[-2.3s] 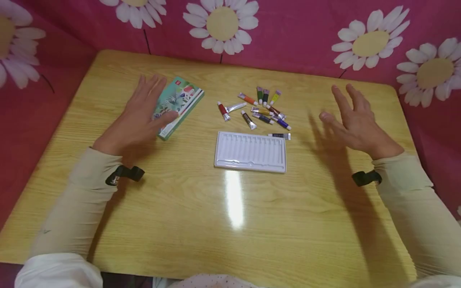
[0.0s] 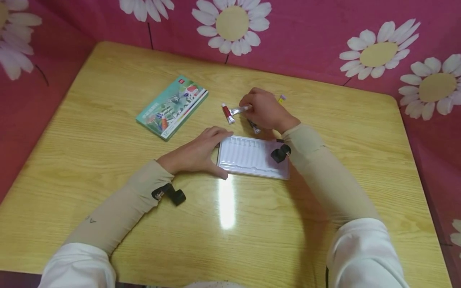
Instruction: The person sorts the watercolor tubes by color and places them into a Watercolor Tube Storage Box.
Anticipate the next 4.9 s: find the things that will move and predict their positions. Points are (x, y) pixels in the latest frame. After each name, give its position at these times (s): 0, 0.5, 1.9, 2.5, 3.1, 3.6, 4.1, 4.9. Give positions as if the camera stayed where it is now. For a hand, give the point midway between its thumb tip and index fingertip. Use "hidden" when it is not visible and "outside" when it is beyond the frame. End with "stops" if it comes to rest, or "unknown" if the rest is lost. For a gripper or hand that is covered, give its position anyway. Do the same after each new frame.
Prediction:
white paint tube: (241, 110) (238, 114) (238, 140) (234, 148) (229, 152) stops
right hand: (245, 112) (240, 116) (235, 142) (233, 148) (231, 152) (234, 151) (233, 148) (235, 152)

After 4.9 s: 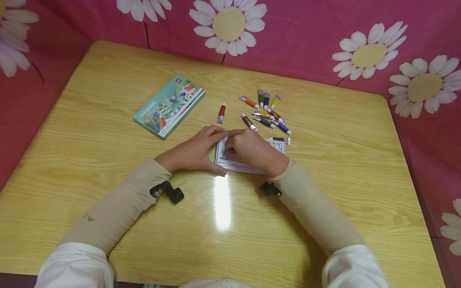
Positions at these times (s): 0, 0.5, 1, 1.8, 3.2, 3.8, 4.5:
lemon yellow paint tube: (276, 102) (276, 102) (276, 102) (276, 102) (273, 102) (273, 103) (266, 106)
right hand: (232, 151) (231, 151) (228, 151) (257, 122) (272, 110) (274, 110) (266, 111)

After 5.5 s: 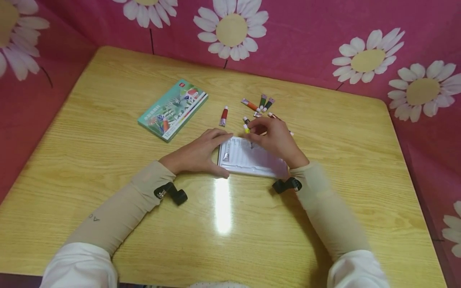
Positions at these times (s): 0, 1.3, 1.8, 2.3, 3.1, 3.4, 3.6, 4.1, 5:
lemon yellow paint tube: (249, 134) (232, 147) stops
right hand: (249, 133) (234, 145) stops

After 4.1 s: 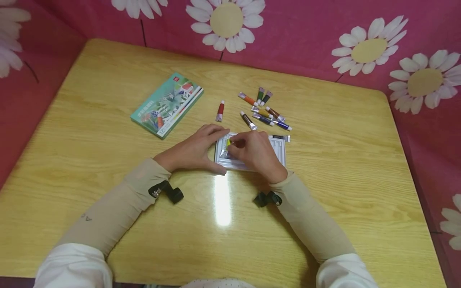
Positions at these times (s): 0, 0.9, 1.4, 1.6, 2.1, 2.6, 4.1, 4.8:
ochre paint tube: (262, 112) (262, 112) (262, 112) (262, 112) (261, 111) (261, 108) (258, 111) (253, 122)
right hand: (232, 144) (233, 142) (240, 135) (247, 128) (263, 112) (261, 112) (253, 114) (246, 124)

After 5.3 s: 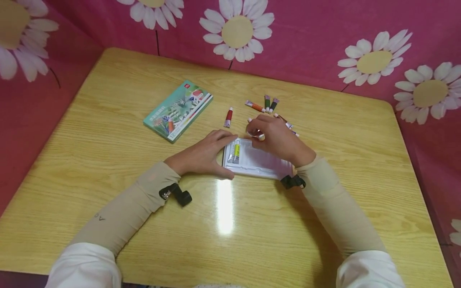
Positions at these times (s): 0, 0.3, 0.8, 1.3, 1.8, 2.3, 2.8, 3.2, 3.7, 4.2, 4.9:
ochre paint tube: (256, 136) (254, 138) (249, 144) (247, 147) (243, 151) stops
right hand: (252, 138) (250, 141) (246, 146) (244, 151) (243, 155) (242, 157) (244, 157) (243, 158) (243, 157) (244, 156) (260, 148)

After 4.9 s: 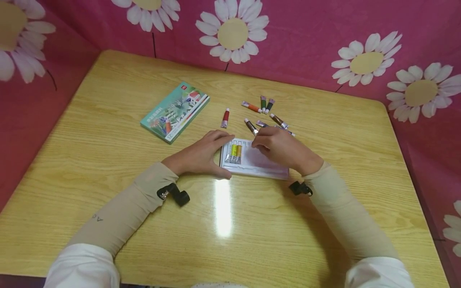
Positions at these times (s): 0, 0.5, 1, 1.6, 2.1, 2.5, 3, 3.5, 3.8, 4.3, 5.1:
right hand: (256, 148) (270, 139) (276, 137) (273, 134) (273, 129) (272, 126) (273, 124) (274, 122) (269, 119) (262, 110) (249, 109)

